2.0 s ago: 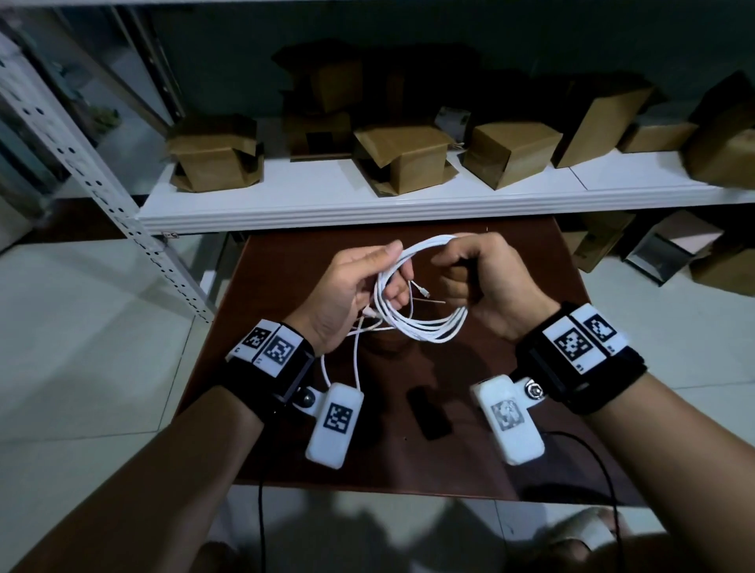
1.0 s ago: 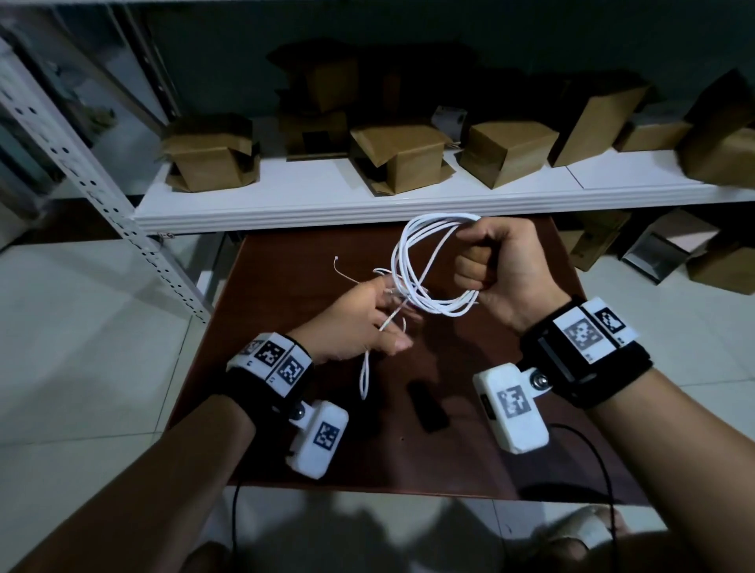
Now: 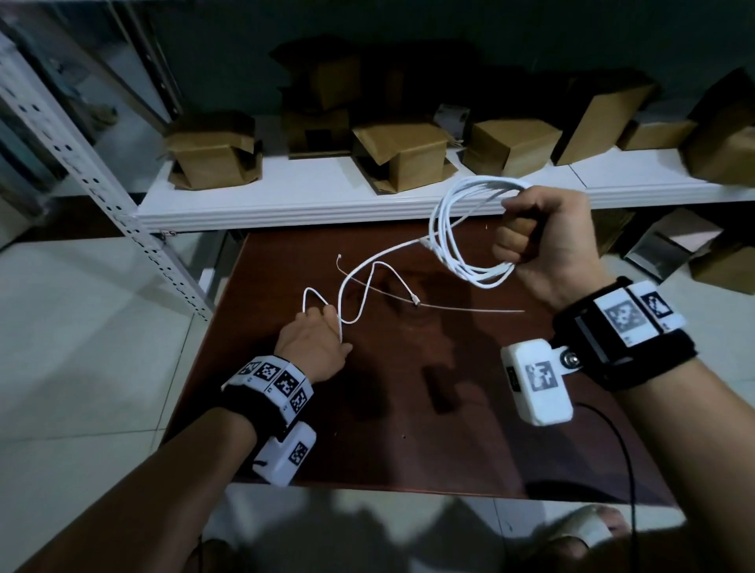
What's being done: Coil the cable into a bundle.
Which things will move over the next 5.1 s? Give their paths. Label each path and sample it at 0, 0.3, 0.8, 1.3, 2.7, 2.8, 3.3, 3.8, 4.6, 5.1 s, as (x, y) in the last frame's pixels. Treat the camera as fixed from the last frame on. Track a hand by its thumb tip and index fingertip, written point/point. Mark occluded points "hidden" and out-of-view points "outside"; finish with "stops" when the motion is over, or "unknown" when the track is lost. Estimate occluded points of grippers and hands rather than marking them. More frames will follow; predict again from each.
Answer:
white cable: (467, 236) (451, 256) (434, 269) (423, 275) (425, 274) (425, 274) (429, 271) (422, 271) (412, 327) (409, 347)
left hand: (350, 341)/(328, 319) (348, 373)/(334, 327) (301, 310)/(340, 312) (349, 247)/(361, 249) (388, 277)/(416, 262) (387, 269)/(416, 257) (394, 272)/(421, 263) (375, 250)/(414, 267) (402, 260)/(391, 295) (392, 242)/(409, 294)
right hand: (513, 208)/(552, 211) (485, 225)/(526, 224) (462, 239)/(504, 233) (449, 246)/(488, 239) (455, 242)/(491, 239) (455, 242)/(490, 240) (459, 240)/(493, 244) (453, 246)/(486, 250) (410, 293)/(425, 306) (391, 281)/(416, 315)

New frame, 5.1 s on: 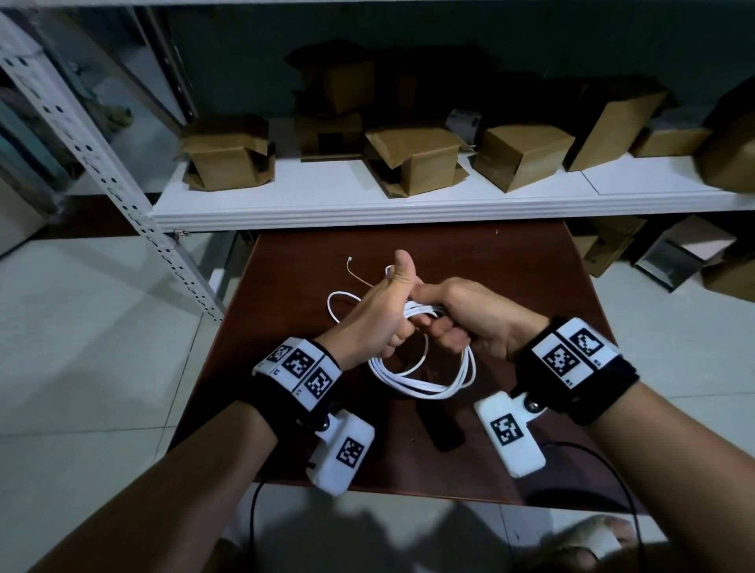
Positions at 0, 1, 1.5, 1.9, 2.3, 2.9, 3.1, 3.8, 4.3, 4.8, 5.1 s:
white cable: (421, 350) (420, 352) (418, 359) (424, 291) (429, 288) (418, 316) (421, 316) (423, 308) (418, 317) (425, 348) (421, 328)
left hand: (408, 245)/(421, 297) (436, 291)/(420, 287) (424, 273)/(407, 284) (392, 240)/(402, 273) (398, 246)/(399, 270) (407, 271)/(399, 294) (410, 274)/(405, 298) (404, 270)/(410, 308) (404, 276)/(389, 307) (430, 300)/(413, 327) (421, 268)/(407, 304)
right hand: (404, 284)/(429, 318) (429, 332)/(427, 345) (411, 316)/(431, 320) (443, 252)/(482, 254) (448, 249)/(489, 251) (425, 294)/(428, 304) (427, 292)/(415, 283) (443, 287)/(441, 268) (428, 301)/(413, 295) (424, 329)/(419, 328) (426, 306)/(420, 305)

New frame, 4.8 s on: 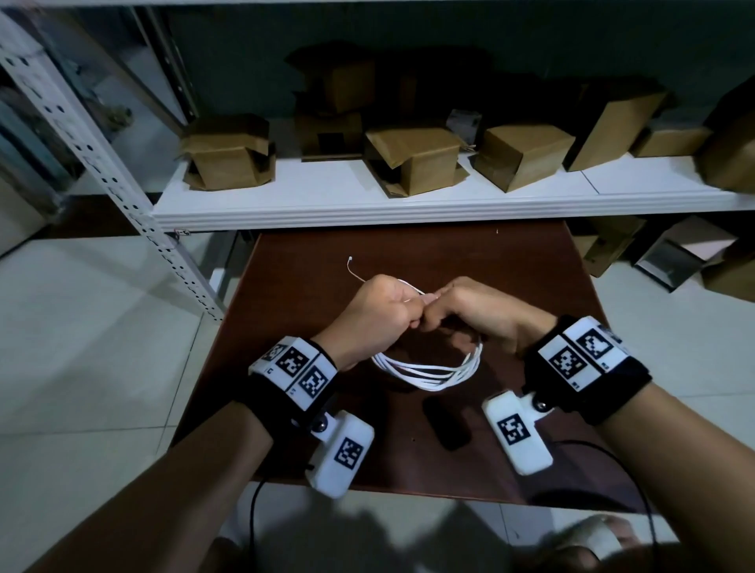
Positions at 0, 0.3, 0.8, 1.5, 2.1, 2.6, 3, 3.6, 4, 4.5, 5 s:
white cable: (426, 347) (422, 328) (424, 297) (416, 311) (421, 336) (425, 298) (421, 324) (418, 349) (413, 335) (419, 311) (411, 314)
left hand: (430, 299)/(413, 326) (421, 267)/(408, 303) (406, 248)/(409, 279) (403, 255)/(395, 286) (429, 277)/(415, 309) (400, 247)/(395, 281) (419, 262)/(401, 296) (431, 293)/(407, 319) (415, 257)/(402, 291) (416, 264)/(409, 285) (405, 252)/(397, 282)
right hand: (424, 329)/(420, 328) (426, 305)/(421, 304) (448, 269)/(483, 262) (422, 293)/(449, 298) (418, 319)/(431, 321) (431, 273)/(469, 270) (425, 300)/(429, 300) (420, 330)/(434, 334) (412, 304)/(421, 307) (429, 281)/(445, 279) (422, 284)/(428, 288)

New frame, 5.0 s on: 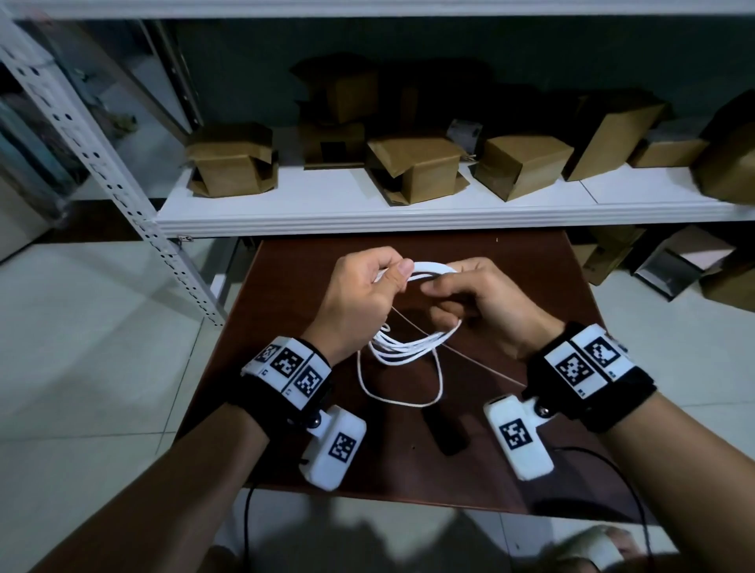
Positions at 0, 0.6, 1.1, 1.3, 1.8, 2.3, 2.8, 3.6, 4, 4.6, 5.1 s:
white cable: (412, 321) (417, 335) (438, 295) (449, 288) (461, 282) (455, 274) (452, 277) (433, 277) (428, 310) (420, 364) (411, 341)
left hand: (406, 260)/(399, 290) (428, 277)/(416, 300) (423, 293)/(401, 310) (405, 275)/(403, 293) (370, 257)/(383, 268) (399, 286)/(412, 302) (407, 291)/(434, 288) (383, 248)/(401, 274) (395, 263)/(389, 287) (428, 317)/(411, 331) (423, 297)/(397, 323)
right hand: (423, 292)/(428, 296) (423, 312)/(440, 320) (445, 272)/(482, 269) (459, 264)/(500, 259) (474, 254)/(506, 254) (472, 249)/(515, 247) (467, 252)/(499, 252) (454, 251)/(491, 270) (438, 288)/(428, 281) (412, 355)/(418, 348) (410, 324)/(413, 330)

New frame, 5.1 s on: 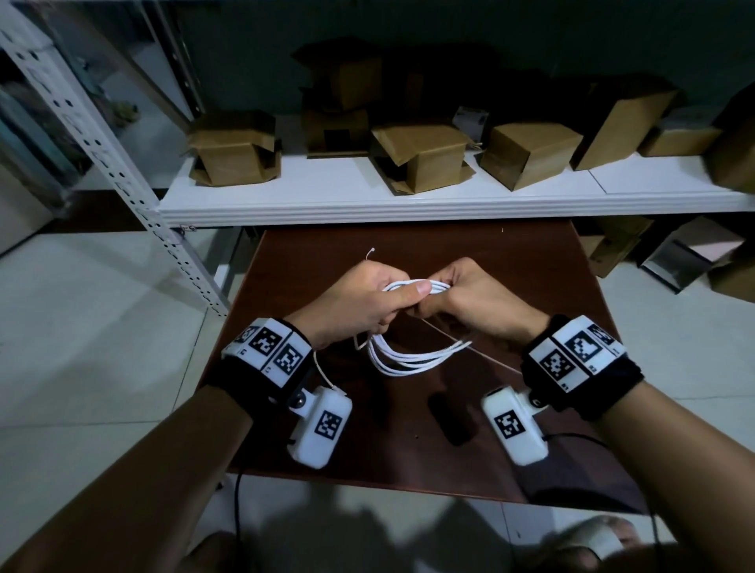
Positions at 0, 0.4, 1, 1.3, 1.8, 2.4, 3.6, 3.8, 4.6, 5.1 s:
white cable: (415, 331) (416, 318) (420, 304) (423, 299) (424, 311) (439, 359) (425, 353) (429, 351) (423, 296) (429, 336)
left hand: (428, 287)/(401, 313) (401, 257)/(399, 298) (392, 261)/(387, 292) (381, 247)/(379, 285) (403, 270)/(379, 293) (435, 295)/(409, 325) (431, 296)/(404, 324) (433, 294)/(409, 323) (404, 246)/(398, 287) (437, 282)/(418, 316)
right hand: (414, 313)/(418, 319) (417, 293)/(411, 297) (434, 290)/(459, 296) (434, 293)/(456, 296) (434, 303)/(459, 308) (420, 329)/(434, 340) (424, 327)/(438, 331) (424, 326)/(447, 327) (431, 273)/(433, 276) (427, 315)/(424, 322)

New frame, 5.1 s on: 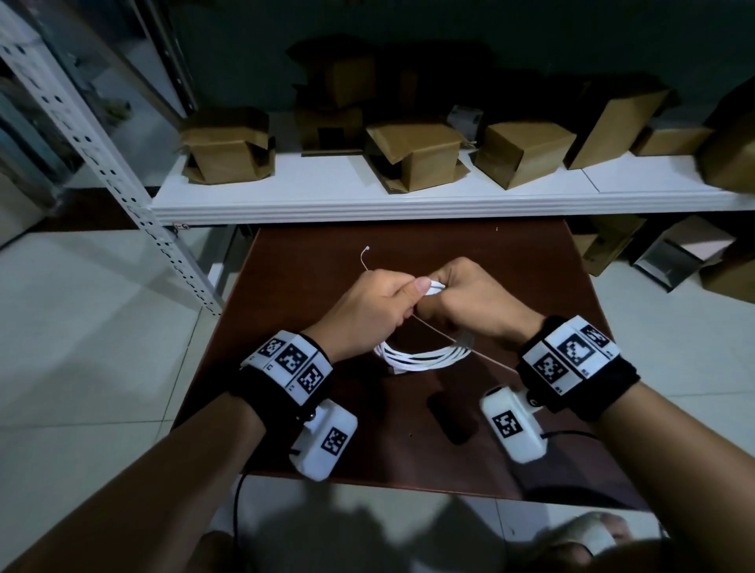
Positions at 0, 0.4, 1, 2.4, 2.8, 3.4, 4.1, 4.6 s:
white cable: (422, 334) (424, 303) (425, 347) (417, 347) (410, 306) (414, 334) (440, 294) (443, 293)
left hand: (430, 280)/(412, 314) (414, 262)/(400, 292) (436, 298)/(406, 322) (430, 290)/(416, 311) (395, 244)/(377, 268) (424, 274)/(409, 297) (390, 275)/(393, 265) (382, 278)/(399, 268)
right hand: (420, 313)/(418, 320) (433, 276)/(441, 283) (425, 324)/(435, 329) (418, 324)/(420, 325) (407, 266)/(438, 286) (426, 306)/(427, 320) (445, 257)/(453, 258) (448, 254)/(452, 260)

